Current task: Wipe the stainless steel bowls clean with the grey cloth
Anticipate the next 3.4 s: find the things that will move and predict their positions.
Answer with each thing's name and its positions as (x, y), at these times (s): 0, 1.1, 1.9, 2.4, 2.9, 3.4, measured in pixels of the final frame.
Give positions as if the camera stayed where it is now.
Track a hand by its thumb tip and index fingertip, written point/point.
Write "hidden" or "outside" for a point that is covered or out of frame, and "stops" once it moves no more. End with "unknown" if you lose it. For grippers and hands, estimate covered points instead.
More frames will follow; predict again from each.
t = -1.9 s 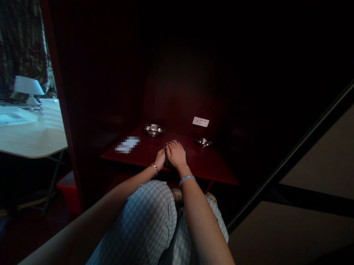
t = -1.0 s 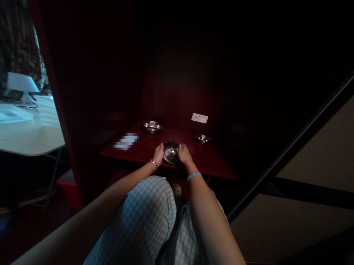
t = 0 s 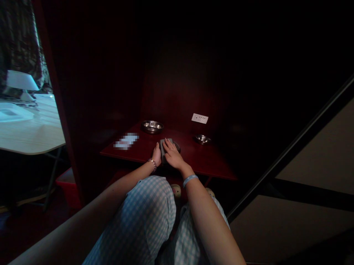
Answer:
grey cloth: (165, 148) (168, 146) (191, 140) (190, 143) (191, 143) (192, 139)
plain medium steel bowl: hidden (171, 152) (178, 140) (176, 142) (178, 146) (177, 147)
right hand: (165, 153)/(162, 141) (169, 150)/(164, 140) (188, 144)/(191, 133) (186, 143)/(190, 141) (187, 144)/(191, 142) (189, 140)/(193, 134)

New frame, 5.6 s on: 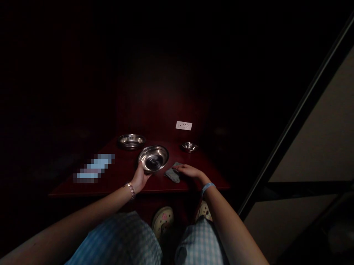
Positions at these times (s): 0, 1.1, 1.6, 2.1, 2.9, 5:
plain medium steel bowl: (153, 158) (165, 163) (164, 159) (166, 163) (166, 162) (195, 153)
small steel bowl: (189, 147) (189, 148) (182, 139) (167, 158) (166, 159) (194, 151)
left hand: (143, 158)/(148, 155) (154, 159)/(156, 158) (155, 158)/(154, 155) (153, 157)/(156, 154) (157, 156)/(159, 158) (161, 162)/(162, 161)
right hand: (175, 169)/(172, 170) (188, 152)/(188, 153) (182, 147)/(180, 145) (165, 167)/(166, 167) (163, 168)/(158, 166) (198, 152)/(195, 152)

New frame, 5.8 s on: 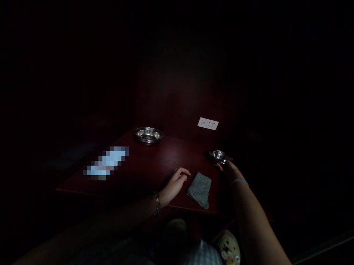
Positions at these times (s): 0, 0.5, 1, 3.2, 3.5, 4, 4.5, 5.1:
grey cloth: (200, 189) (200, 189) (200, 189) (200, 189) (198, 194) (191, 202) (185, 189) (177, 176)
steel bowl with sticker: (148, 135) (148, 135) hidden (179, 158) (175, 159) (177, 162) (183, 169) (179, 167)
left hand: (185, 176)/(189, 175) (163, 141)/(163, 139) unknown

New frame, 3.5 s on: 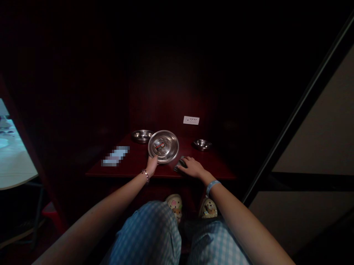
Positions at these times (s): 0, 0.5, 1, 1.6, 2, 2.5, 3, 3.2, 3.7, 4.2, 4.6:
grey cloth: (180, 165) (177, 169) (172, 163) (167, 157) (168, 159) (167, 161) (167, 162) (167, 163) (165, 165) (170, 161) (173, 157)
steel bowl with sticker: (164, 146) (166, 148) (169, 152) (167, 151) (167, 152) stops
right hand: (178, 166)/(180, 160) (180, 175)/(176, 170) unknown

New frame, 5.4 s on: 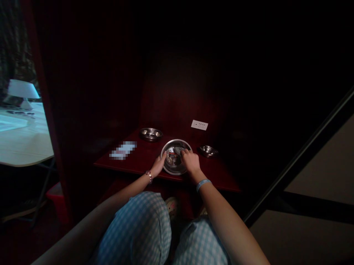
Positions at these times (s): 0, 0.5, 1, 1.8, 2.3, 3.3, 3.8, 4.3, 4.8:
grey cloth: (180, 153) (173, 153) (172, 162) (172, 164) (176, 163) (179, 154) (210, 148) (197, 161) (185, 159)
right hand: (183, 155)/(182, 153) (171, 156)/(168, 153) (171, 164)/(169, 162) (174, 165)/(173, 161) (179, 164)/(175, 161) (181, 157)/(179, 153) (210, 152)/(211, 149) (194, 161)/(197, 157) (185, 159)/(183, 156)

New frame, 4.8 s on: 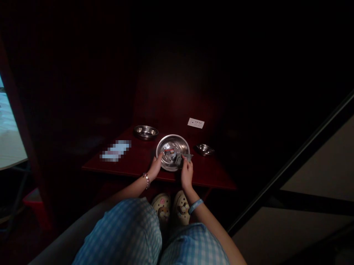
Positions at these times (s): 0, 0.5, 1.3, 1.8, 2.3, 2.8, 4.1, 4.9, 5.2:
left hand: (162, 151)/(163, 150) (162, 151)/(162, 149) (164, 151)/(163, 148) (165, 151)/(166, 149) (165, 152)/(167, 149) (165, 152)/(166, 150) (167, 154)/(167, 153) (165, 156)/(167, 156) (172, 157)/(172, 154)
right hand: (184, 159)/(181, 156) (182, 160)/(189, 157) (185, 160)/(183, 161) (185, 161)/(183, 160) (185, 160)/(183, 160) (185, 161)/(183, 160) (185, 161)/(184, 161) (180, 164)/(180, 164) (184, 162)/(183, 161)

